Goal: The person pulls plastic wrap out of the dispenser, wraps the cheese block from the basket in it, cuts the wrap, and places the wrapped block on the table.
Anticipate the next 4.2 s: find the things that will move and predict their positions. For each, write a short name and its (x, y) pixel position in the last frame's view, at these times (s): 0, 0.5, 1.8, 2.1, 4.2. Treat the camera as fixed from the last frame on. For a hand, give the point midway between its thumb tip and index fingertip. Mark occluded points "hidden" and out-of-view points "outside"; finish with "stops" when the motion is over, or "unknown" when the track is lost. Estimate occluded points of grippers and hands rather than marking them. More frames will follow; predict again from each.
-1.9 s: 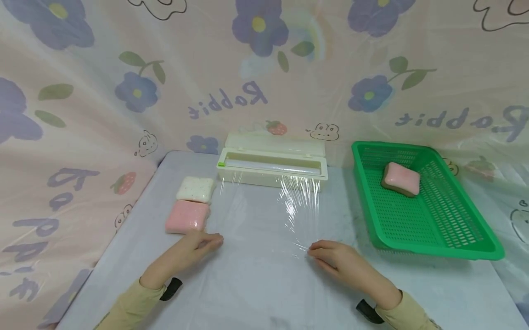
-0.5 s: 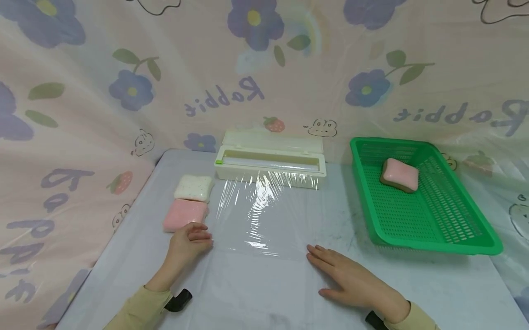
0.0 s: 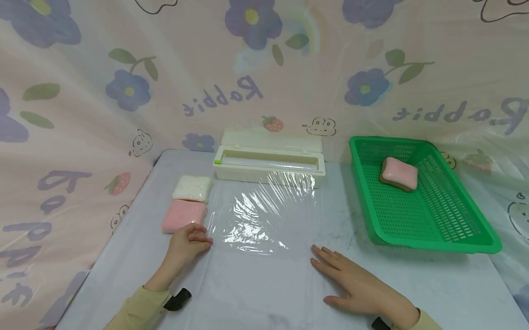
left hand: (209, 240) (216, 238) (220, 241) (218, 243) (221, 245)
right hand: (322, 282) (322, 282) (337, 247) (364, 206) (423, 167)

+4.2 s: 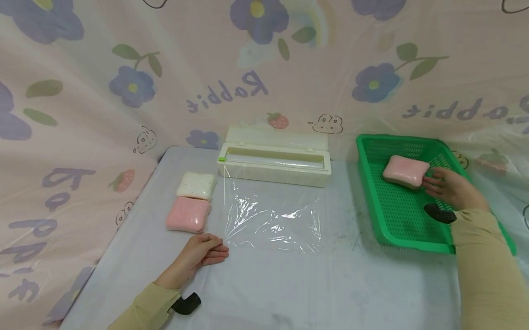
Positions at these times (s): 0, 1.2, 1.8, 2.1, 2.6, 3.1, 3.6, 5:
pink and orange cheese block: (406, 171) (405, 165) (368, 155) (338, 162) (293, 195) (275, 212) (271, 216) (272, 217)
right hand: (433, 166) (431, 164) (398, 154) (366, 160) (317, 194) (297, 213) (291, 215) (291, 222)

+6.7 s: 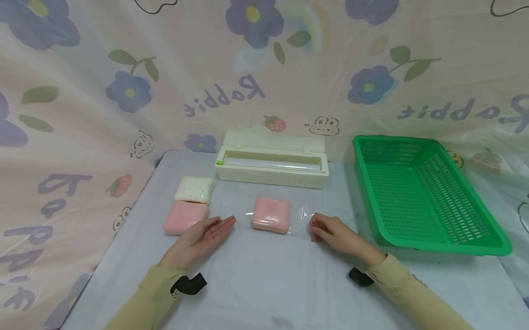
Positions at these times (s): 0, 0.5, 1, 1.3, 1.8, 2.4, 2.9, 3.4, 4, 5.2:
pink and orange cheese block: (271, 214) (271, 214) (271, 214) (271, 214) (270, 214) (271, 213) (272, 194) (273, 185) stops
clear plastic wrap sheet: (269, 212) (270, 211) (270, 212) (270, 212) (270, 212) (271, 210) (272, 193) (273, 185) stops
left hand: (221, 219) (229, 215) (227, 211) (242, 214) (261, 225) (264, 219) (265, 191) (263, 177) (254, 179) (255, 180)
right hand: (314, 231) (310, 231) (315, 230) (303, 214) (282, 225) (286, 215) (287, 192) (292, 180) (304, 185) (297, 186)

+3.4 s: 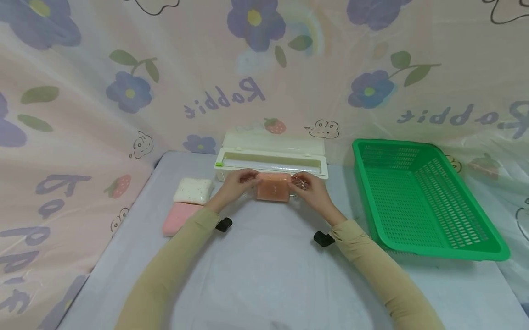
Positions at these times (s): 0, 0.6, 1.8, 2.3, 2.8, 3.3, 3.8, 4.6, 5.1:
left hand: (263, 179) (254, 181) (255, 183) (258, 184) (252, 187) (251, 187) (249, 187) (246, 187) (222, 175)
right hand: (292, 183) (303, 188) (296, 189) (297, 189) (300, 190) (303, 188) (304, 189) (313, 197) (273, 173)

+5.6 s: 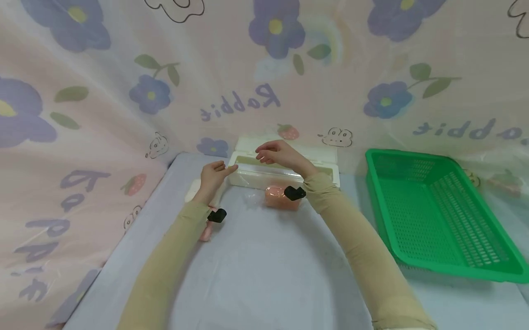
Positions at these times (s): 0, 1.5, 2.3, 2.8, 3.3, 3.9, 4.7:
small green slide cutter: hidden (230, 170) (248, 170) (276, 174) (309, 178) (329, 182) (336, 183)
right hand: (260, 153) (234, 165) (251, 170) (279, 174) (312, 179) (336, 182) (321, 205)

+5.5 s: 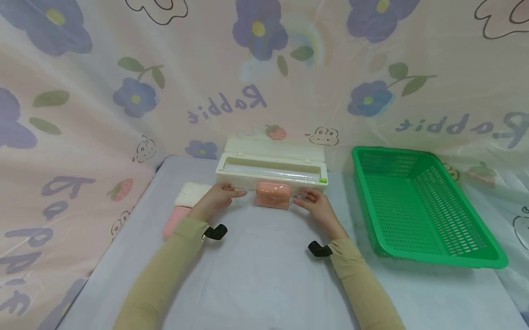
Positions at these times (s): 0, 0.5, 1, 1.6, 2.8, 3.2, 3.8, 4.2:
pink and orange cheese block: (273, 195) (274, 198) (276, 219) (279, 227) stops
clear plastic wrap sheet: (273, 195) (274, 198) (276, 219) (279, 227) stops
left hand: (238, 189) (256, 197) (255, 212) (250, 219) (261, 227) (257, 214) (262, 213) (267, 215)
right hand: (299, 197) (298, 200) (302, 222) (314, 234) (297, 213) (298, 228) (296, 245) (277, 270)

